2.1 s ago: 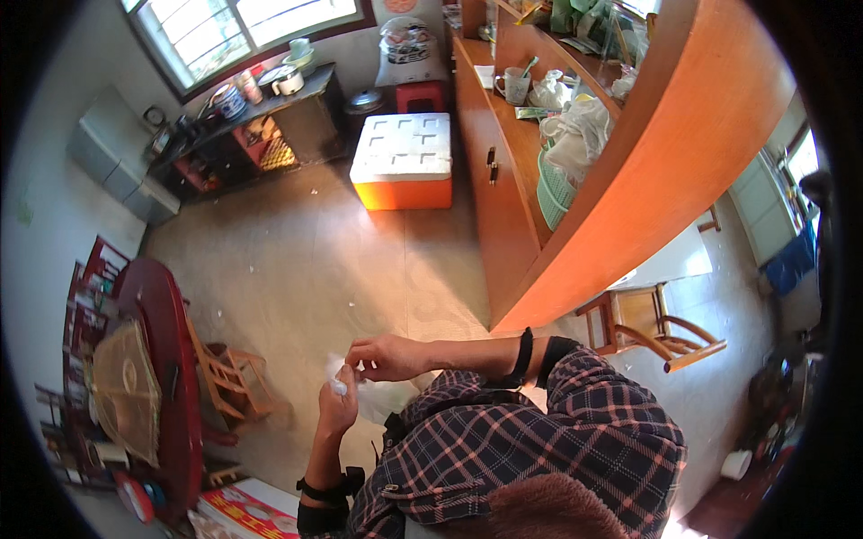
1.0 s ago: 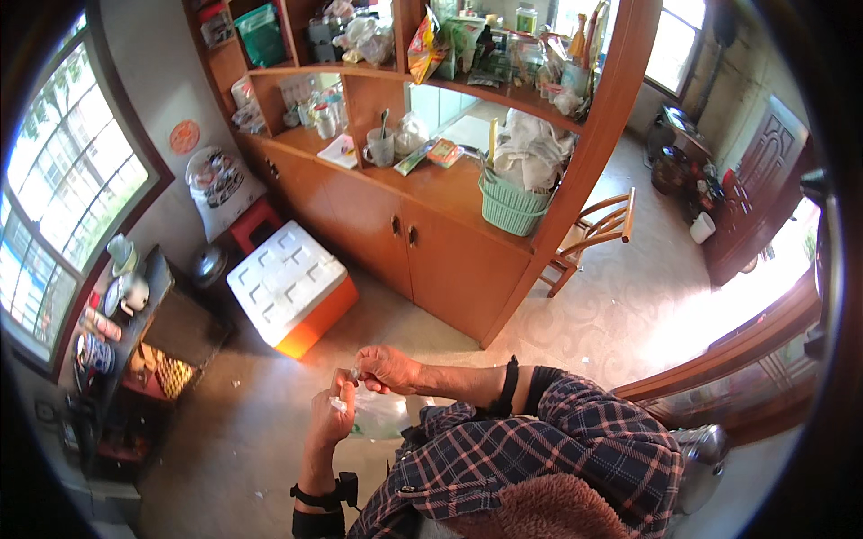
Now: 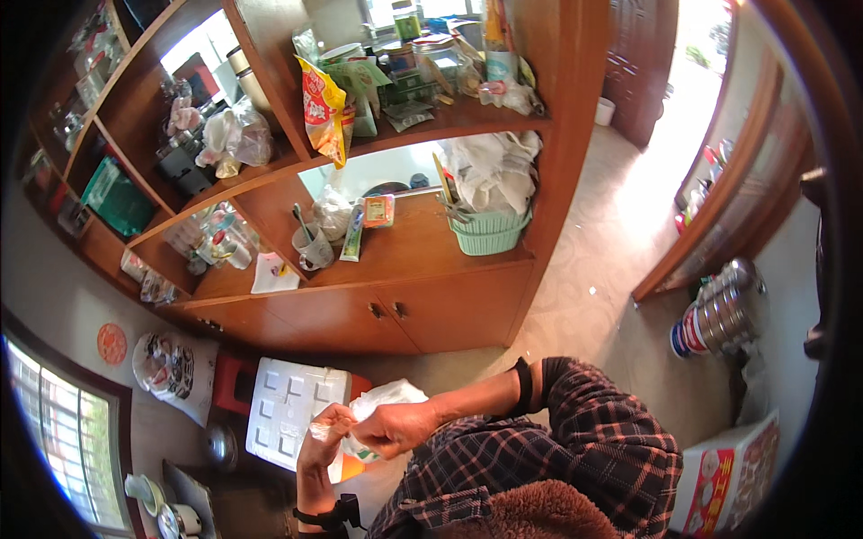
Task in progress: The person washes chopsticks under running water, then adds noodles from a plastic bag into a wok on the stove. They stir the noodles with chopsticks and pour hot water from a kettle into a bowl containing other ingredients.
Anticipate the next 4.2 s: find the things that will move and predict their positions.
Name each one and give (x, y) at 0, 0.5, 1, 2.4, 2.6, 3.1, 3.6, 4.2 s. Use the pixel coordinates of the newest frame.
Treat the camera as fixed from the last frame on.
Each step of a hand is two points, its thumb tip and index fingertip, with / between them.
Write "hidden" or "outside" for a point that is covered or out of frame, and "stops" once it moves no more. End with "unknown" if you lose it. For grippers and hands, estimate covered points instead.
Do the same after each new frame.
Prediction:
white plastic bag with green print: (387, 404) (376, 415) (344, 407) (390, 416) (390, 416) (387, 415) (403, 407) (416, 387)
left hand: (349, 420)/(354, 419) (338, 404)/(333, 399) (278, 377)/(268, 387) (358, 393)/(354, 398) (361, 396)/(354, 400) (359, 405)/(354, 402) (363, 400)/(354, 402) (400, 343)/(389, 350)
right hand: (375, 449)/(380, 443) (325, 387)/(319, 389) (293, 367)/(310, 378) (352, 385)/(362, 382) (367, 395)/(378, 394) (358, 387)/(346, 381) (383, 379)/(378, 374) (442, 394)/(424, 371)

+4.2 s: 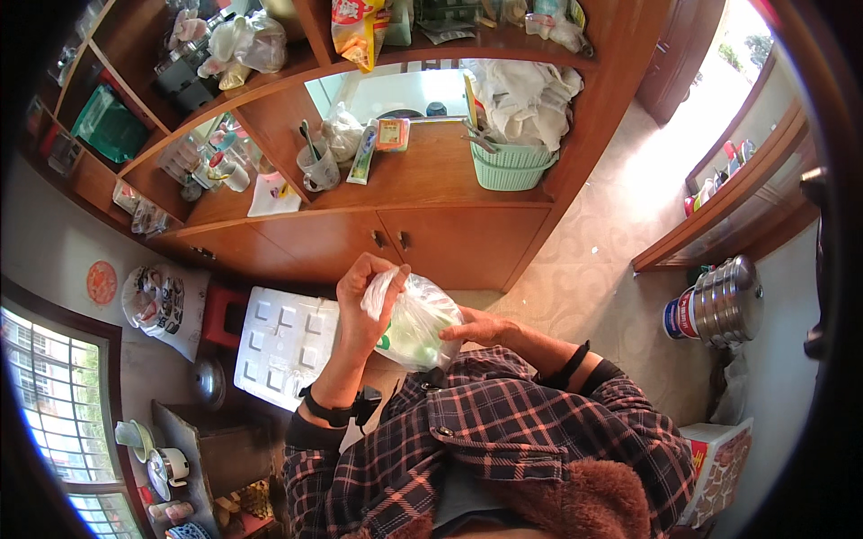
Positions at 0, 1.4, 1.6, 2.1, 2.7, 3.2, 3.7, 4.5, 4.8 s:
white plastic bag with green print: (417, 323) (432, 163) hidden hidden hidden hidden hidden hidden hidden
left hand: (408, 272)/(395, 280) (434, 205)/(416, 183) (447, 250)/(439, 233) (593, 228)/(590, 221) (621, 131)/(619, 133) (594, 106)/(593, 106) (566, 74)/(561, 74) (505, 74)/(506, 76) (492, 67)/(493, 70)
right hand: (444, 334)/(425, 307) (561, 283)/(562, 280) (596, 285)/(594, 286) (638, 210)/(635, 209) (674, 155)/(672, 159) (645, 106)/(643, 110) (607, 70)/(605, 73) (533, 23)/(532, 25) (495, 17)/(492, 19)

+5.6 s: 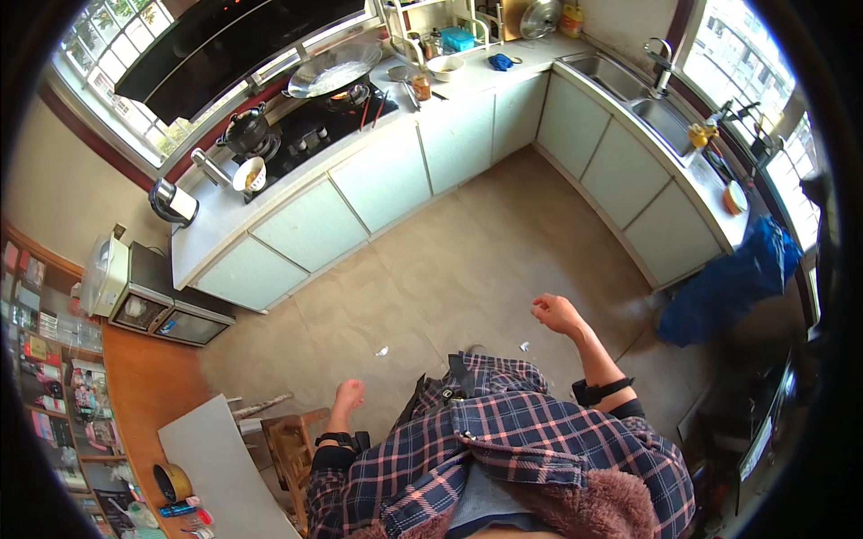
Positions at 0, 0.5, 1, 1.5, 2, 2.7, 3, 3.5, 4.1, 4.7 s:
pair of reddish-brown chopsticks: (372, 110) (372, 110) (372, 110) (381, 106) (384, 53) (352, 61) (358, 64) (344, 60) (343, 57) (364, 46)
left hand: (362, 380)/(363, 384) (368, 209)/(364, 208) (390, 139)/(368, 125) (378, 136)/(376, 137) (396, 89)/(395, 89) (309, 154)/(312, 158) (301, 178)/(306, 181) (292, 184)/(296, 187) (290, 197)/(294, 199) (294, 197)/(298, 200)
right hand: (533, 313)/(535, 306) (463, 224)/(463, 219) (474, 166)/(476, 167) (438, 129)/(433, 126) (400, 84)/(384, 73) (360, 63)/(360, 63) (359, 68)/(357, 71) (345, 55)/(345, 58) (343, 56)/(343, 58) (364, 43)/(365, 48)

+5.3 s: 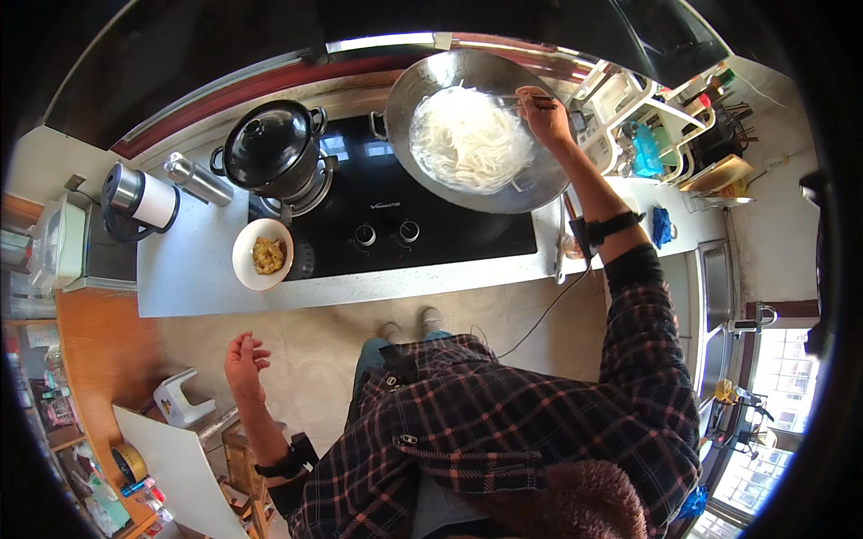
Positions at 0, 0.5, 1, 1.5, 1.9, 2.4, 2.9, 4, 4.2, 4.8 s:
pair of reddish-brown chopsticks: (523, 102) (534, 153) (586, 194) (538, 250) (502, 217) (504, 216) (527, 262) (517, 279) (513, 278) (500, 274)
steel and white electric kettle: (140, 201) (140, 201) (143, 192) (139, 197) (119, 247) (167, 299) (201, 305) stops
left hand: (247, 337)/(251, 332) (151, 278)/(147, 278) (132, 211)/(133, 215) (121, 220)/(120, 216) (93, 285)/(95, 278) (136, 336)/(135, 330) (165, 336)/(164, 329) (175, 330)/(175, 325) stops
right hand: (522, 96)/(516, 98) (547, 142)/(542, 142) (616, 210)/(607, 197) (568, 287)/(559, 259) (537, 258)/(525, 233) (539, 260)/(527, 234) (553, 303)/(544, 278) (541, 311)/(533, 289) (537, 309)/(529, 288) (526, 304)/(515, 285)

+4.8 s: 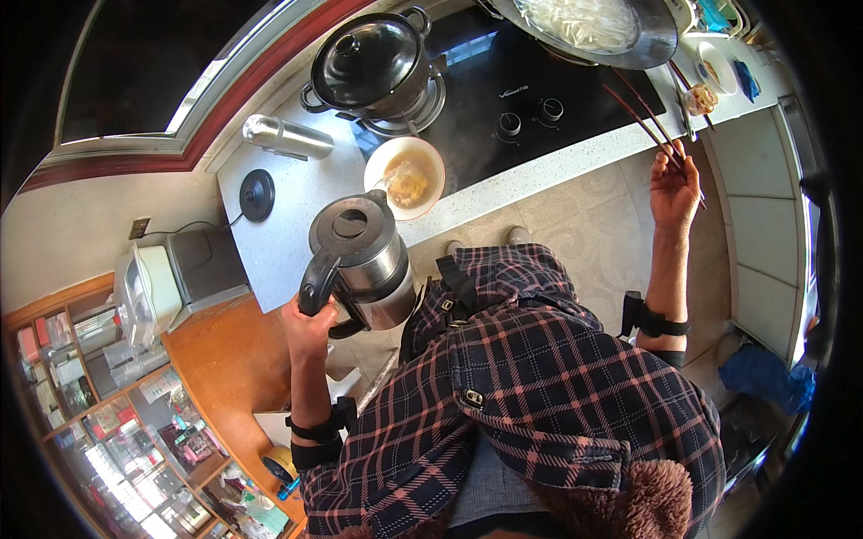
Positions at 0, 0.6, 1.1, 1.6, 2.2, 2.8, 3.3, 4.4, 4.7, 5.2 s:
pair of reddish-brown chopsticks: (658, 135) (651, 131) (602, 92) (629, 111) (740, 181) (775, 159) (789, 154) (765, 95) stops
steel and white electric kettle: (361, 260) (360, 265) (369, 272) (388, 283) (450, 282) (693, 191) (743, 145) (741, 116) stops
left hand: (329, 306)/(329, 300) (331, 310)/(328, 306) (346, 319)/(343, 314) (362, 324)/(360, 320) (434, 341)/(428, 335) (688, 243)/(683, 235) (742, 171)/(741, 166) (747, 134)/(745, 131) (746, 131)/(744, 129) (745, 127)/(741, 125)
right hand: (689, 160)/(675, 142) (684, 153)/(670, 135) (649, 97)/(627, 89) (674, 117)/(653, 108) (766, 198)/(756, 189) (791, 175)/(785, 167) (803, 169)/(797, 159) (775, 93)/(770, 91) unknown

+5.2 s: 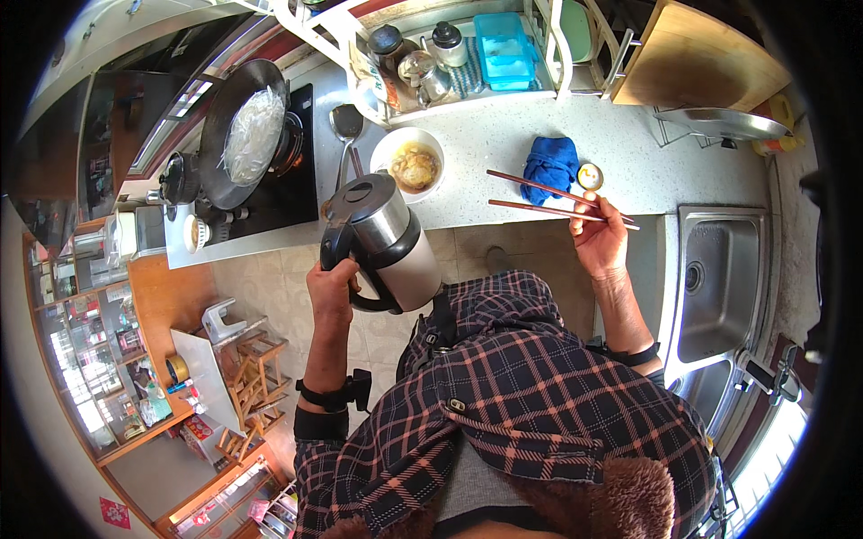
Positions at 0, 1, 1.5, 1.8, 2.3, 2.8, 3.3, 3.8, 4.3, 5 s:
pair of reddish-brown chopsticks: (561, 202) (553, 203) (548, 203) (547, 202) (542, 201) (538, 202) (533, 207) (519, 206) (351, 279) (251, 271)
steel and white electric kettle: (383, 241) (383, 244) (383, 246) (383, 246) (384, 245) (384, 243) (384, 245) (362, 259) (274, 342) (223, 332)
left hand: (353, 263)/(352, 259) (355, 263)/(354, 258) (356, 265)/(355, 263) (357, 265)/(353, 264) (358, 263)/(355, 263) (358, 262)/(356, 261) (360, 264)/(356, 265) (337, 310)/(332, 305) (268, 379)/(266, 374) (224, 360)/(223, 356)
right hand: (606, 201)/(587, 197) (598, 201)/(579, 197) (592, 199)/(572, 195) (590, 199)/(571, 195) (585, 197)/(566, 195) (580, 197)/(561, 194) (575, 200)/(556, 198) (564, 203)/(544, 201) (372, 270)/(361, 270) (256, 259)/(253, 261)

